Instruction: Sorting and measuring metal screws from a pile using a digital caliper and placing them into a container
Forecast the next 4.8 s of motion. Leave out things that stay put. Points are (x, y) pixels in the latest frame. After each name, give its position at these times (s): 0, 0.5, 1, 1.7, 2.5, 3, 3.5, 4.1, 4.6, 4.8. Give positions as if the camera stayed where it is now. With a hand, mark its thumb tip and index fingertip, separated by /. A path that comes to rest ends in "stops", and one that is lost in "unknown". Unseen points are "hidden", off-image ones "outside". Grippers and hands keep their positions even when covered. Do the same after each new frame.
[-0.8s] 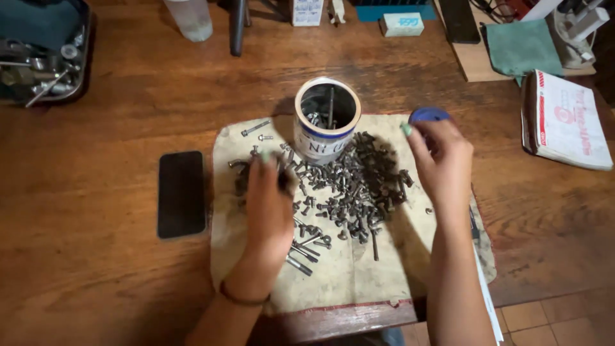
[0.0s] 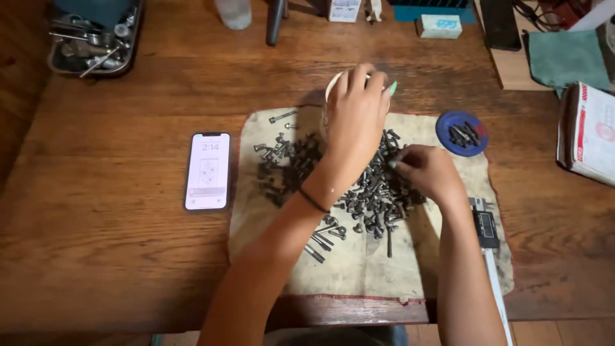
small dark screw: (394, 165) (372, 170) (371, 178) hidden hidden hidden hidden hidden hidden hidden
short metal screw: hidden hidden hidden hidden hidden hidden hidden (348, 179) (389, 154) (390, 155)
left hand: (388, 91)/(384, 83) (373, 175)/(370, 148) (379, 185)/(376, 164) (346, 129)/(344, 119) (337, 185)/(339, 168) (320, 176)/(322, 166) (313, 182)/(317, 172) (332, 184)/(335, 170) (334, 217)/(334, 211) (334, 217)/(335, 206)
right hand: (396, 165)/(396, 164) (381, 167)/(371, 159) (371, 172)/(364, 171) (386, 143)/(397, 138) (392, 136)/(398, 121) (375, 139)/(381, 132) (330, 207)/(328, 198) (351, 191)/(352, 174) (396, 155)/(396, 147) (397, 157)/(403, 148)

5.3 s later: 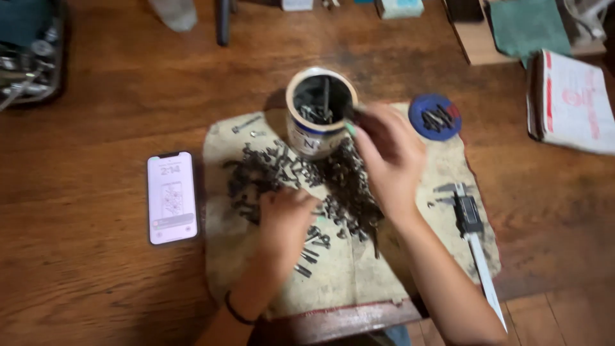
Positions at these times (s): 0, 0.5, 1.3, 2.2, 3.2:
bunch of steel bolts: (320, 238) (320, 238) (320, 238) (312, 232) (345, 206)
left hand: (314, 218)/(317, 206) (294, 197)/(293, 188) (286, 208)/(295, 196) (284, 248)/(282, 235) (331, 203)/(336, 197)
right hand: (348, 125)/(360, 109) (323, 221)/(314, 212) (334, 119)/(330, 91) (309, 261)/(302, 236) (348, 217)/(349, 201)

